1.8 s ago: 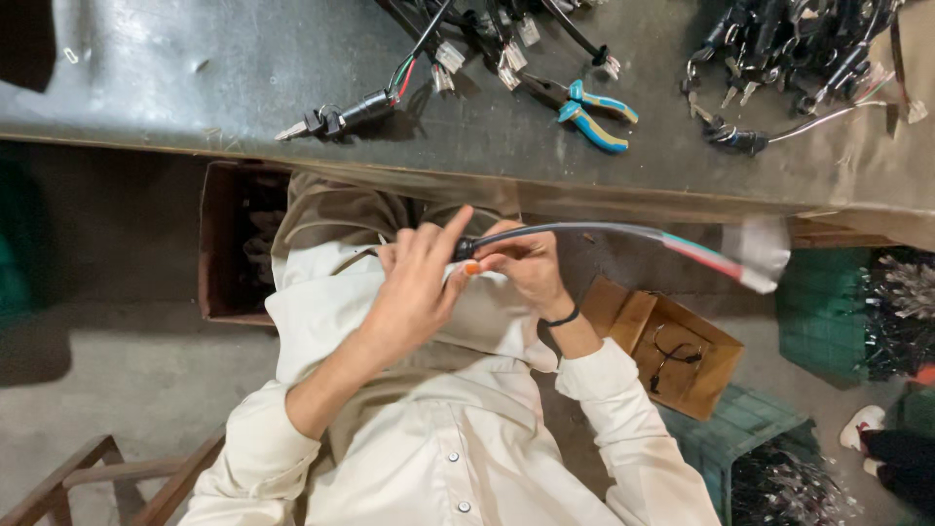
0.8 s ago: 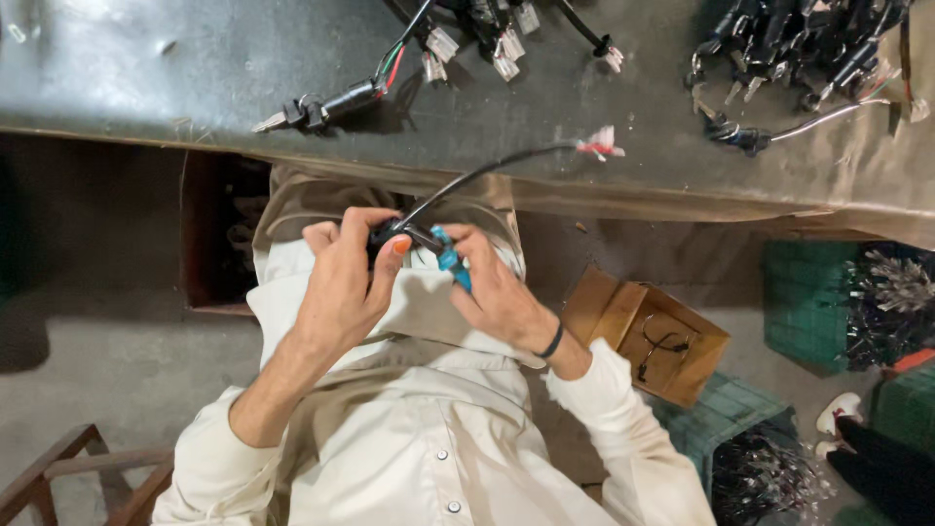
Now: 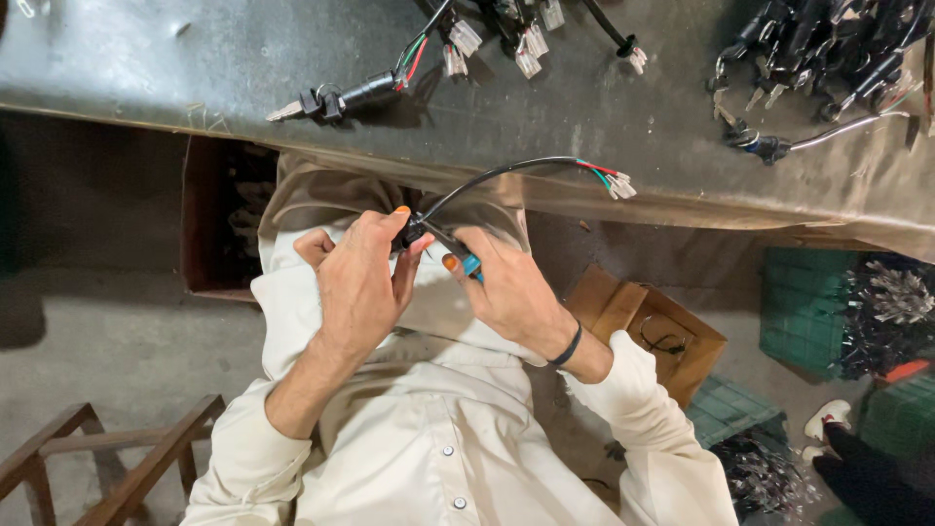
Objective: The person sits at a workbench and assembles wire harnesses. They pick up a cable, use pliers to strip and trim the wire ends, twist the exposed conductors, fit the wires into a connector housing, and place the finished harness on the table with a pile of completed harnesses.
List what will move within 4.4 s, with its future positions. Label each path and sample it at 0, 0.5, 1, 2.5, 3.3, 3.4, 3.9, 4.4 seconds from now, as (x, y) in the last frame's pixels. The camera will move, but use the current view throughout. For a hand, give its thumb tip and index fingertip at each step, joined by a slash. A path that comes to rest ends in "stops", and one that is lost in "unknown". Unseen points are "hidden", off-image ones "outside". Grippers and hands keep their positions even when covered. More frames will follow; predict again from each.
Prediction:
blue and yellow pliers: (460, 254) (462, 261) (487, 263) (647, 92) stops
black key-switch wire harness: (470, 184) (472, 181) (521, 249) hidden hidden hidden hidden hidden
black key-switch wire harness: (412, 56) (412, 56) (412, 56) (412, 56) (345, 157) (370, 180) (440, 233) (590, 258)
left hand: (424, 241)/(404, 212) (422, 243)/(407, 217) (444, 306)/(422, 275) (461, 104)/(435, 27) (386, 198)/(400, 176) (427, 244)/(435, 233) (384, 167)/(397, 141) (463, 293)/(460, 258)
right hand: (454, 269)/(458, 237) (456, 273)/(460, 245) (465, 264)/(464, 237) (598, 116)/(661, 67) (478, 282)/(474, 261) (452, 312)/(459, 304) (584, 324)/(606, 310) (495, 282)/(491, 268)

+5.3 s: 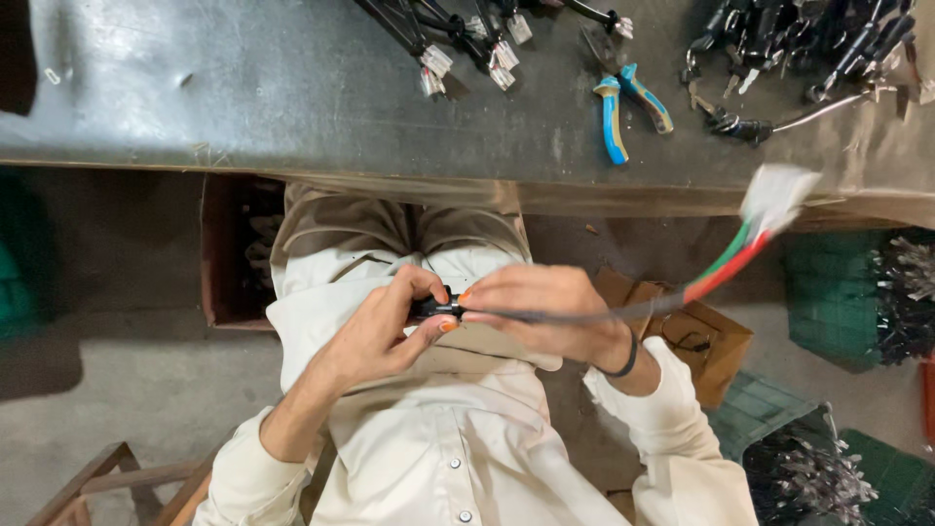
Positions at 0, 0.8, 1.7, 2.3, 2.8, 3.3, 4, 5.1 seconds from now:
blue and yellow pliers: (619, 91) (619, 91) (465, 275) (460, 251) (448, 260) (471, 267) (466, 267) (588, 71)
black key-switch wire harness: (570, 317) (556, 286) (431, 178) (471, 219) (444, 181) (508, 250) (443, 178) hidden
left hand: (449, 324)/(435, 298) (483, 298)/(503, 250) (396, 241)/(377, 215) (419, 271)/(400, 243) (412, 247)/(392, 224) (440, 307)/(424, 273) (419, 250)/(391, 223) outside
right hand: (474, 325)/(469, 305) (495, 287)/(491, 276) (490, 304)/(471, 274) (453, 257)/(452, 237) (450, 273)/(451, 241) (460, 257)/(461, 235) (477, 268)/(476, 239) (540, 121)/(576, 59)

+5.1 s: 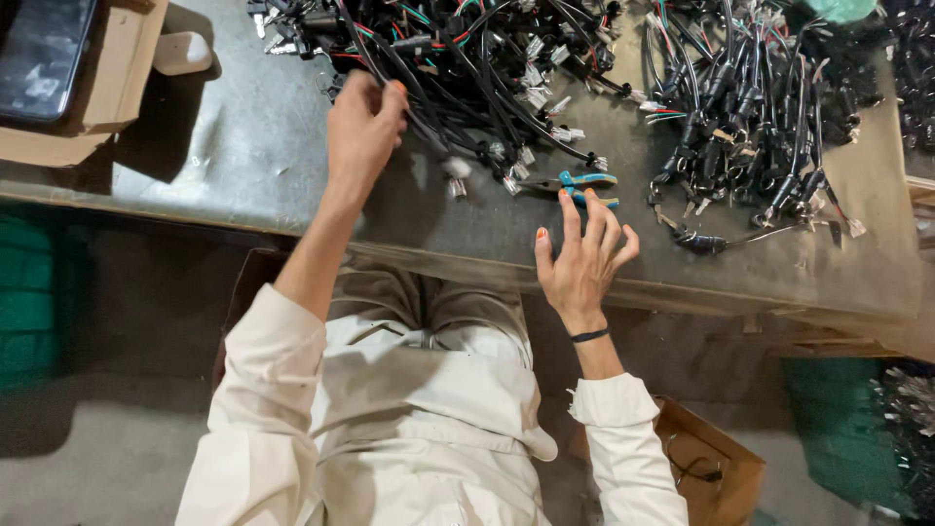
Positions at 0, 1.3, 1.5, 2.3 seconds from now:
black key-switch wire harness: (383, 85) (428, 297) (474, 291) (556, 363)
left hand: (410, 54)/(400, 76) (346, 257)/(387, 224) (390, 275)/(393, 236) (434, 380)/(437, 381)
right hand: (538, 222)/(565, 181) (500, 362)/(525, 379) (571, 357)/(574, 350) (464, 371)/(460, 351)

